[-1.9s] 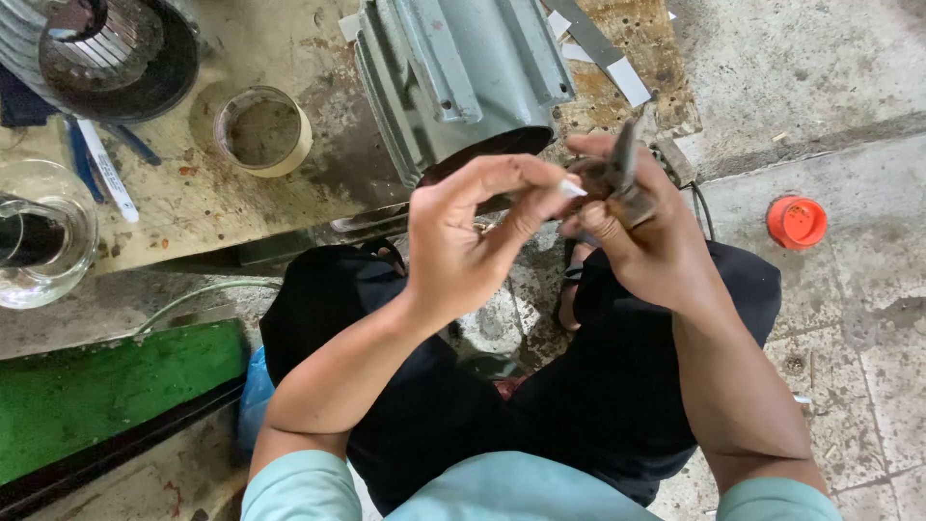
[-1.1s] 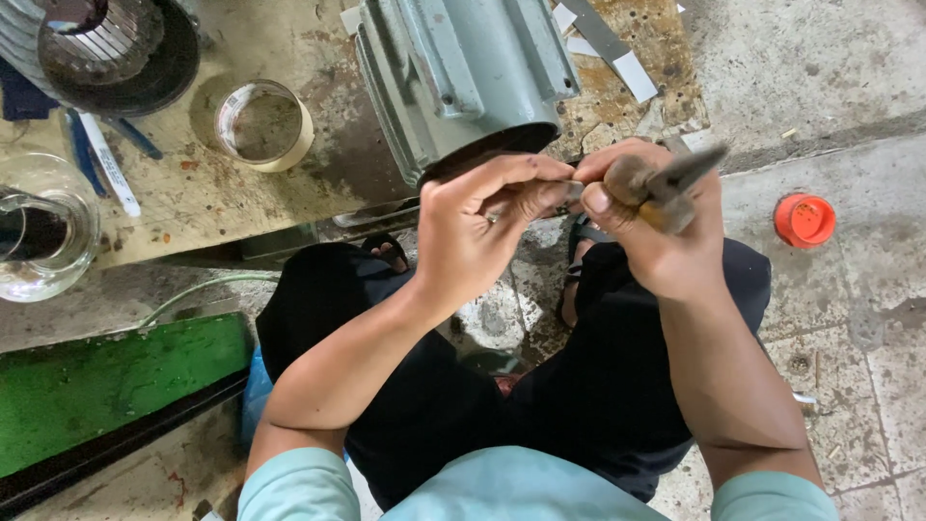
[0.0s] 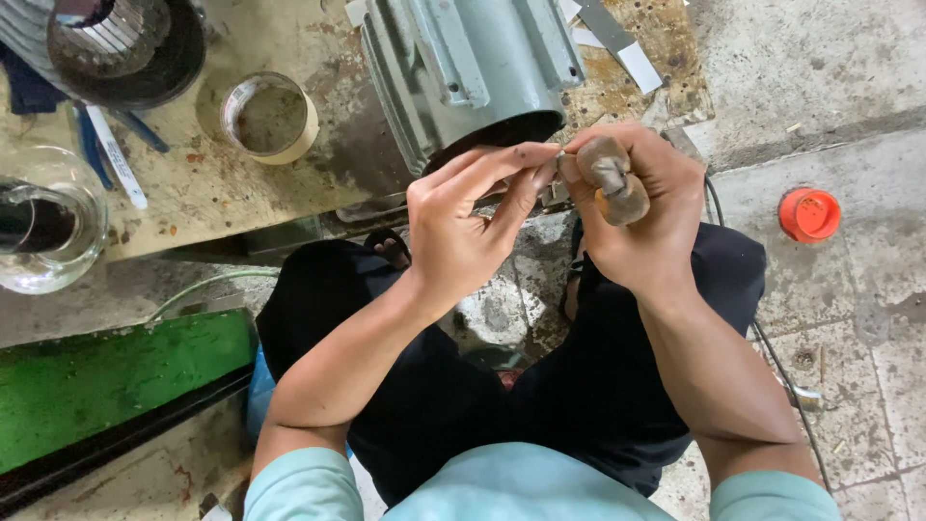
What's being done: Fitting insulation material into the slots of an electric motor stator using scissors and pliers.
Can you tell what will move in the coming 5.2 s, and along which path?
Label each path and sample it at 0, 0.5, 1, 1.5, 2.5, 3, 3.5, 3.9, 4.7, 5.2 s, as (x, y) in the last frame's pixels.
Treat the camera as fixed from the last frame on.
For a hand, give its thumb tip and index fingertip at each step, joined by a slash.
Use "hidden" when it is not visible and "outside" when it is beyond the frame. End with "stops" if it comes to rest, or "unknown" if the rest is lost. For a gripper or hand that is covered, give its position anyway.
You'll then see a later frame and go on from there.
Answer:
yellow-handled long-nose pliers: (612, 179) (608, 175) (608, 175) (593, 192) (601, 102) stops
small white insulation paper piece: (560, 159) (550, 161) (556, 157) (553, 159) (550, 163) (587, 183) (570, 181) (575, 176) (560, 172) (582, 177)
left hand: (545, 175)/(548, 147) (545, 167)/(540, 150) (541, 162)/(545, 153) (550, 166)/(548, 144) (537, 168)/(549, 126) (580, 199)/(580, 172) (556, 201)/(561, 172) (558, 199)/(551, 164) (546, 186)/(538, 155) (577, 197)/(571, 160)
right hand: (566, 172)/(571, 155) (552, 183)/(567, 173) (558, 166)/(561, 164) (570, 216)/(553, 177) (576, 112)/(594, 94) (593, 185)/(619, 174) (577, 187)/(574, 162) (578, 199)/(572, 155) (559, 206)/(571, 151) (594, 176)/(608, 157)

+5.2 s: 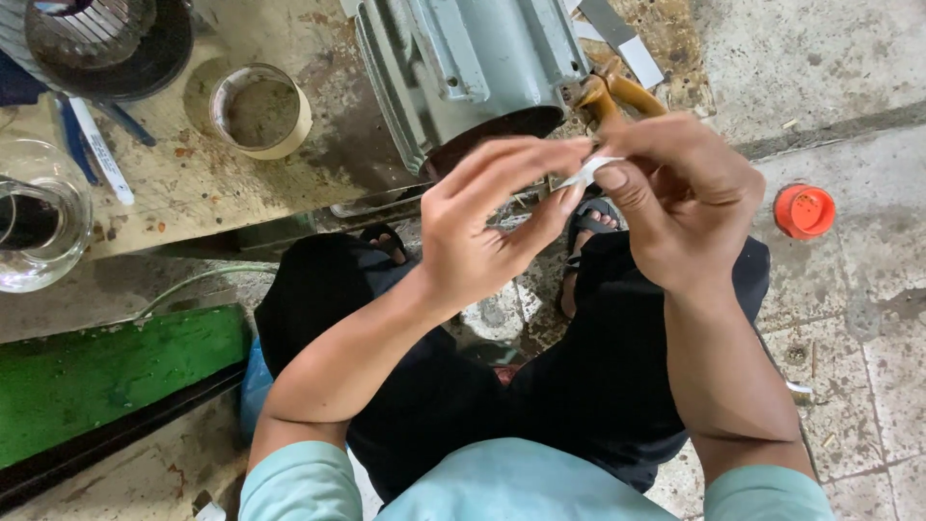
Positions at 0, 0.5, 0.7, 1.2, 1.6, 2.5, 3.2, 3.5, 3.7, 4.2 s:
small white insulation paper piece: (584, 172) (572, 163) (574, 171) (576, 177) (558, 175) (552, 176) hidden hidden hidden hidden
left hand: (579, 192)/(573, 154) (567, 184)/(562, 148) (570, 195)/(563, 156) (563, 198)/(554, 156) (554, 209)/(552, 144) (450, 150)/(409, 102) (481, 153)/(396, 8) (468, 148)/(405, 11) (481, 151)/(422, 17) (518, 144)/(427, 5)
right hand: (596, 171)/(611, 152) (572, 152)/(608, 137) (583, 159)/(603, 131) (590, 161)/(630, 128) (545, 207)/(566, 179) (557, 194)/(574, 166) (513, 117)/(514, 109) (516, 116)/(516, 120) (509, 132)/(509, 138) (532, 138)/(519, 116)

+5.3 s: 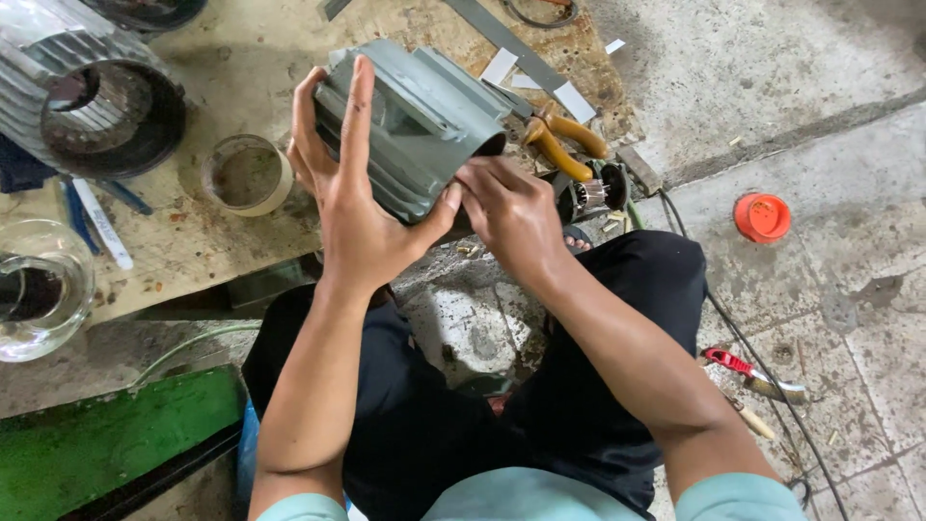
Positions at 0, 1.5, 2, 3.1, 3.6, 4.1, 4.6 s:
small white insulation paper piece: (574, 101) (588, 78) (535, 202) (519, 206) (510, 198) (482, 205) (488, 195)
left hand: (465, 181)/(369, 75) (414, 199)/(342, 109) (518, 211)/(517, 198) (512, 222)/(514, 197) (505, 207)/(501, 189) (479, 199)/(487, 199) (483, 196)/(483, 185)
right hand: (465, 181)/(461, 170) (594, 80)/(597, 71) (553, 216)/(548, 196) (528, 203)/(530, 205) (513, 208)/(517, 204) (485, 205)/(488, 216) (495, 211)/(500, 209)

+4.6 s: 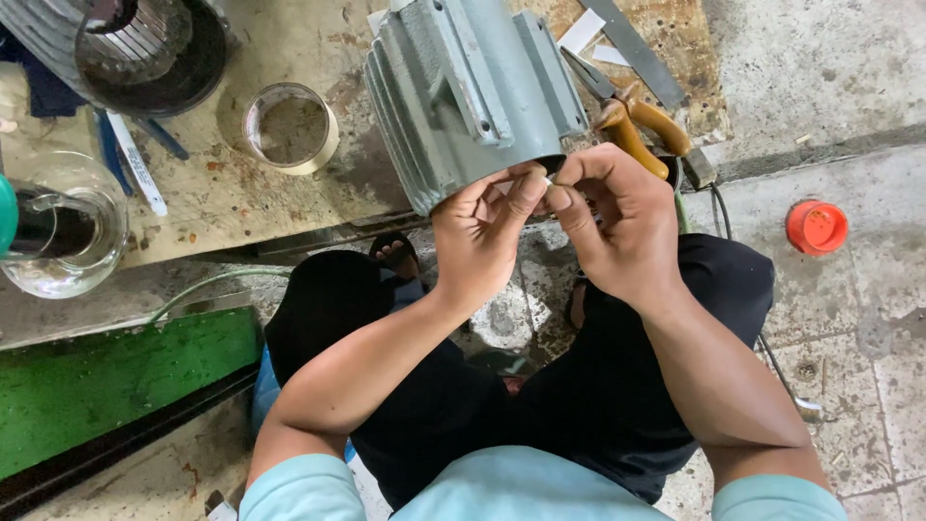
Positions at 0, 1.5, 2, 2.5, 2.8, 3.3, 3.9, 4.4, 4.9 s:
yellow-handled long-nose pliers: (621, 111) (611, 224) (616, 224) (609, 225) (636, 202) (674, 192) (670, 205) (664, 220) (667, 207)
small white insulation paper piece: (548, 178) (564, 181) (574, 180) (569, 184) (578, 185) (579, 201) (600, 217) (597, 199) (584, 195)
left hand: (545, 180)/(546, 167) (557, 202)/(553, 171) (563, 202)/(564, 171) (561, 200)/(558, 170) (570, 205)/(565, 183) (582, 214)/(579, 165) (584, 224)/(589, 200) (581, 215)/(585, 188) (570, 199)/(574, 178)
right hand: (555, 199)/(561, 197) (593, 251)/(578, 204) (589, 252)/(577, 202) (590, 245)/(590, 189) (595, 227)/(609, 166) (609, 202)/(622, 194) (611, 221)/(605, 211) (599, 215)/(611, 197) (589, 207)/(602, 189)

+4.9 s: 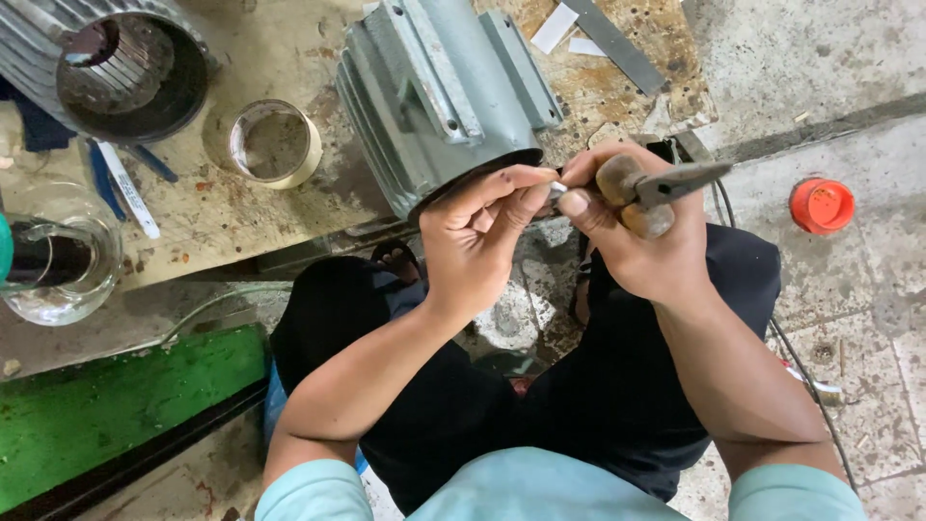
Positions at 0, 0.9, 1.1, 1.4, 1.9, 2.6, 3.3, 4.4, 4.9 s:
yellow-handled long-nose pliers: (638, 195) (600, 217) (593, 221) (590, 220) (592, 205) (616, 101) stops
small white insulation paper piece: (557, 190) (551, 181) (554, 176) (547, 178) (552, 170) (571, 217) (566, 200) (576, 202) (570, 196)
left hand: (543, 195)/(544, 174) (540, 198)/(539, 165) (544, 194)/(541, 163) (541, 194)/(540, 162) (540, 191)/(537, 161) (558, 216)/(571, 191) (559, 217)/(556, 190) (581, 220)/(555, 215) (563, 211)/(561, 184)
right hand: (565, 201)/(576, 182) (568, 245)/(558, 205) (562, 246)/(550, 199) (556, 233)/(552, 193) (555, 225)/(561, 178) (582, 225)/(589, 212) (560, 201)/(591, 185) (590, 198)/(616, 181) (570, 183)/(585, 179)

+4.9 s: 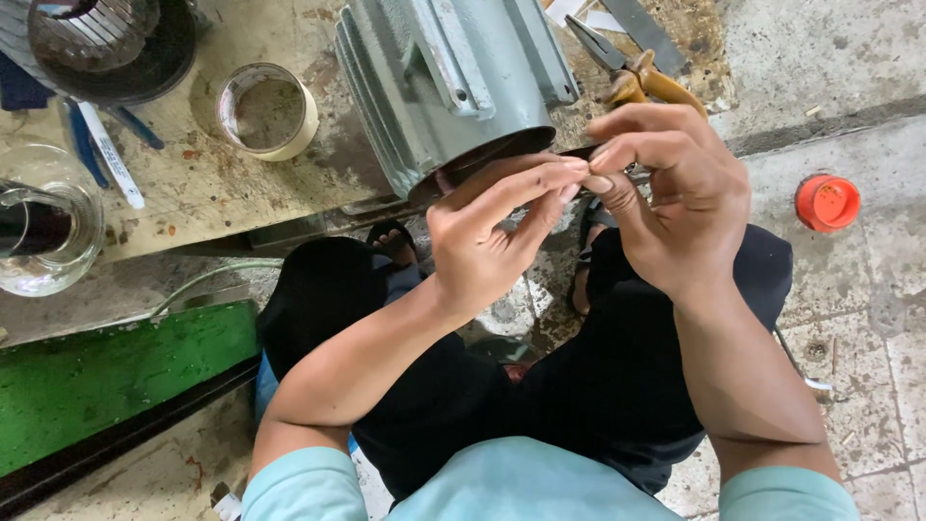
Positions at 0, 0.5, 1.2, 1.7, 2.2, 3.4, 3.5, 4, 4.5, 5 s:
small white insulation paper piece: (582, 181) (584, 186) (581, 189) (563, 208) (499, 159) hidden hidden hidden hidden hidden
grey-blue finned motor stator housing: (451, 77) (451, 77) (451, 77) (451, 77) (451, 77) (488, 59) stops
left hand: (573, 196)/(574, 167) (572, 215)/(572, 178) (563, 221)/(558, 189) (559, 229)/(550, 198) (462, 191)/(335, 44) (508, 158)/(447, 21) (512, 153)/(443, 20) (510, 147)/(442, 20) (505, 155)/(439, 14) (497, 153)/(444, 9)
right hand: (582, 168)/(599, 163) (590, 190)/(595, 182) (582, 190)/(599, 177) (559, 237)/(571, 189) (513, 157)/(512, 153) (525, 109)/(550, 90) (535, 119)/(546, 85) (531, 140)/(547, 129) (532, 133)/(545, 123) (536, 125)/(538, 113)

